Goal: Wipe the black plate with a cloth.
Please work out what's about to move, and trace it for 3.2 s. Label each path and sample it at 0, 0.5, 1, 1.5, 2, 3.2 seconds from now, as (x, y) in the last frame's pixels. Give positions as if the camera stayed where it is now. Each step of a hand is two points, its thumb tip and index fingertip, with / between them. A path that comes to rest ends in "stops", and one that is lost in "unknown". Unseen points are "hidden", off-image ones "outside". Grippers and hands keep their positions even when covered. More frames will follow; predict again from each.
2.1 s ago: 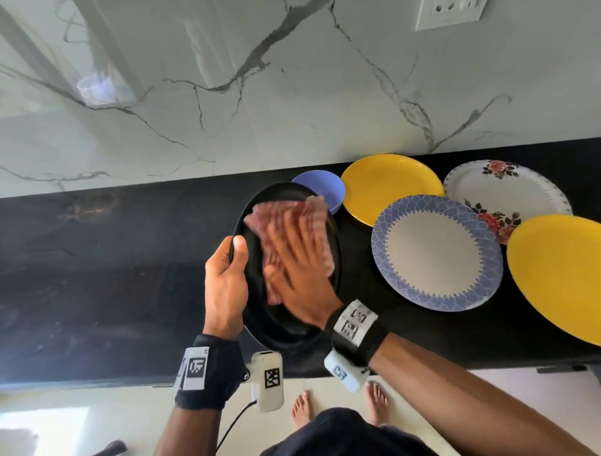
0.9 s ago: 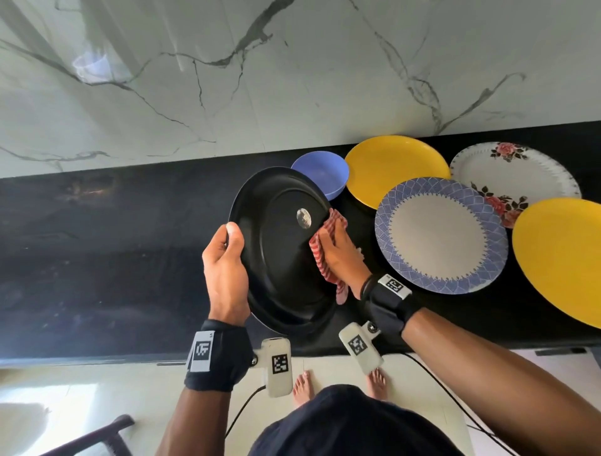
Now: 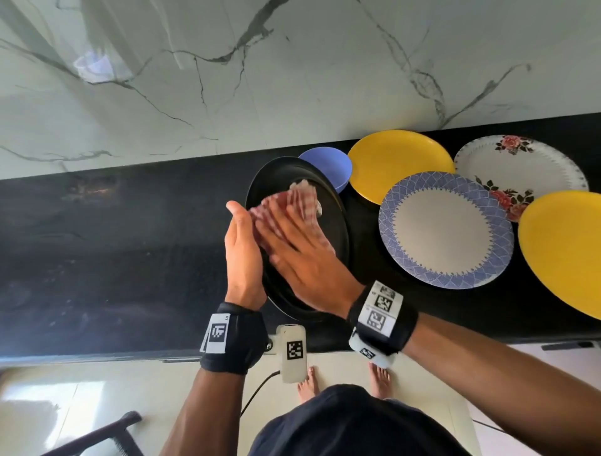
black marble-patterned plate: (298, 238) (294, 238) (302, 246) (304, 248) (305, 243) (343, 225)
red checked cloth: (295, 214) (324, 279) (292, 201) (313, 189) (350, 275) (417, 168)
left hand: (232, 199)/(271, 200) (245, 218)/(248, 244) (255, 216)/(258, 242) (263, 215)/(256, 242) (264, 219)/(263, 247) (300, 287)/(305, 224)
right hand: (275, 251)/(265, 215) (340, 308)/(306, 301) (289, 216)/(277, 186) (310, 192)/(302, 171) (350, 259)/(335, 264) (415, 204)/(398, 187)

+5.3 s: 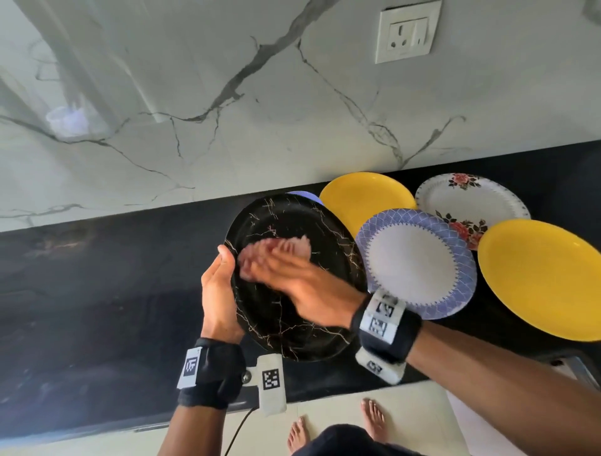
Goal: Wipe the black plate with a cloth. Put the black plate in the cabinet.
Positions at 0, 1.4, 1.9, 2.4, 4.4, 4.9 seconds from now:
red checked cloth: (274, 254) hidden hidden hidden (351, 305) (351, 305)

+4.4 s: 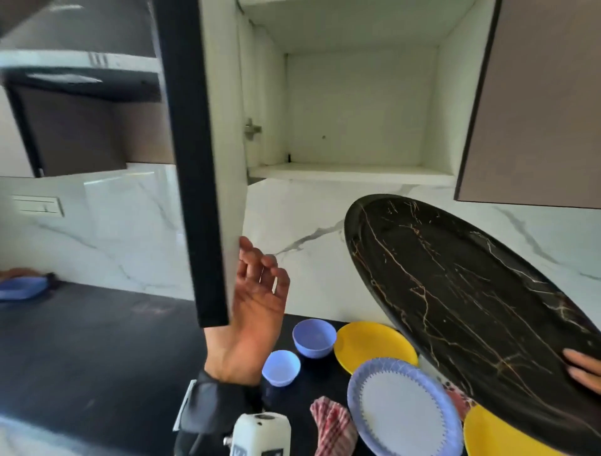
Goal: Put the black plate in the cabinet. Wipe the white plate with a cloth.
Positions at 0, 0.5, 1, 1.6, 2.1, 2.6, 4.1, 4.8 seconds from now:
black marble-patterned plate: hidden hidden hidden (378, 171) (376, 164) (369, 162) hidden hidden
red checked cloth: (333, 428) (333, 428) (333, 428) hidden hidden hidden (327, 437) (355, 416)

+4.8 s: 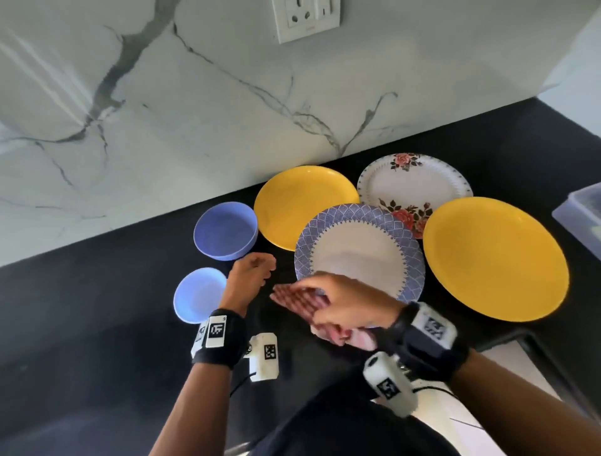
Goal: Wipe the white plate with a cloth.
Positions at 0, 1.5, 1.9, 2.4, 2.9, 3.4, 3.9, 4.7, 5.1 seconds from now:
red checked cloth: (319, 314) (285, 294) (313, 249) (329, 247) (323, 262) (355, 266) (314, 270) (361, 292) (318, 319)
white plate with blue rim: (359, 260) (324, 301) (336, 306) (342, 300) (341, 301) (332, 305) (334, 294) (321, 294) (328, 292)
left hand: (272, 263)/(275, 261) (261, 273)/(294, 260) (284, 261)/(308, 248) (298, 255)/(306, 233) (287, 250)/(303, 233) (279, 262)/(295, 243) (263, 244)/(292, 234) (269, 259)/(284, 244) (270, 252)/(283, 238)
right hand: (323, 320)/(290, 292) (283, 317)/(281, 265) (303, 251)/(302, 212) (306, 251)/(314, 212) (297, 279)/(297, 240) (333, 253)/(341, 227) (296, 290)/(288, 251) (345, 300)/(346, 275) (306, 341)/(292, 304)

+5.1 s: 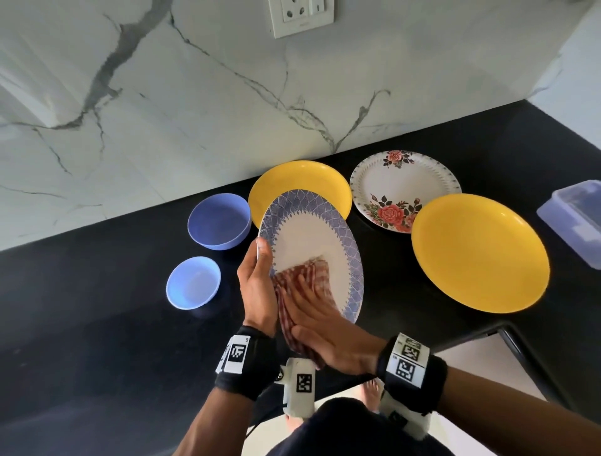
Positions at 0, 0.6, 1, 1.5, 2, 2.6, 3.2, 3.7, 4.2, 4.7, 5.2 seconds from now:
red checked cloth: (304, 299) (290, 241) (305, 293) (354, 308) (337, 259) (297, 292) (361, 287) (292, 249) (330, 248) (350, 317) (293, 272)
white plate with blue rim: (311, 266) (317, 281) (318, 284) (315, 280) (317, 292) (309, 293) (311, 291) (314, 298) (319, 300) (315, 291) (310, 292)
left hand: (260, 238)/(274, 225) (255, 245)/(282, 237) (263, 252)/(280, 241) (263, 247)/(280, 240) (259, 251)/(281, 259) (249, 253)/(270, 251) (255, 247)/(270, 263) (260, 244)/(273, 259) (261, 250)/(272, 270) (258, 243)/(268, 262) (231, 233)/(276, 243)
right hand: (295, 325)/(282, 290) (281, 254)/(273, 220) (295, 323)/(282, 289) (345, 320)/(337, 291) (317, 257)/(314, 239) (284, 326)/(266, 294) (338, 297)/(332, 270) (276, 278)/(268, 244) (311, 258)/(313, 228) (330, 346)/(320, 310) (269, 296)/(263, 257)

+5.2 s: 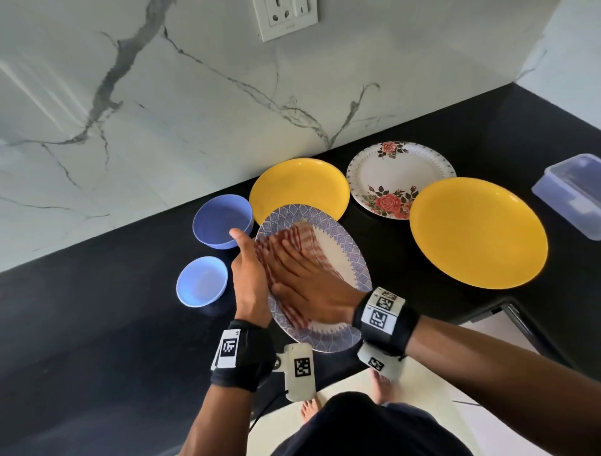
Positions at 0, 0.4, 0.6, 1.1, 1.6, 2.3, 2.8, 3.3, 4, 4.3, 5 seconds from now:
red checked cloth: (296, 261) (315, 240) (340, 260) (355, 301) (362, 262) (353, 190) (353, 208) (338, 202) (316, 195) (358, 226) (330, 197)
white plate with blue rim: (314, 278) (314, 281) (312, 282) (308, 279) (300, 273) (299, 263) (303, 250) (299, 252) (298, 246) (306, 251) (301, 249)
left hand: (235, 227)/(278, 235) (253, 236)/(271, 269) (251, 237)/(263, 273) (247, 230)/(269, 243) (225, 230)/(245, 257) (294, 226)/(303, 220) (279, 240)/(279, 255) (280, 218)/(265, 246) (299, 210)/(281, 232) (279, 237)/(270, 259) (289, 222)/(281, 239)
right hand: (275, 286)/(267, 249) (300, 253)/(298, 224) (331, 286)/(325, 257) (341, 350)/(329, 307) (358, 269)/(348, 257) (296, 177)/(293, 194) (365, 163)/(350, 200) (348, 154)/(328, 193) (331, 153)/(324, 188) (366, 192)/(359, 194) (347, 159)/(331, 192)

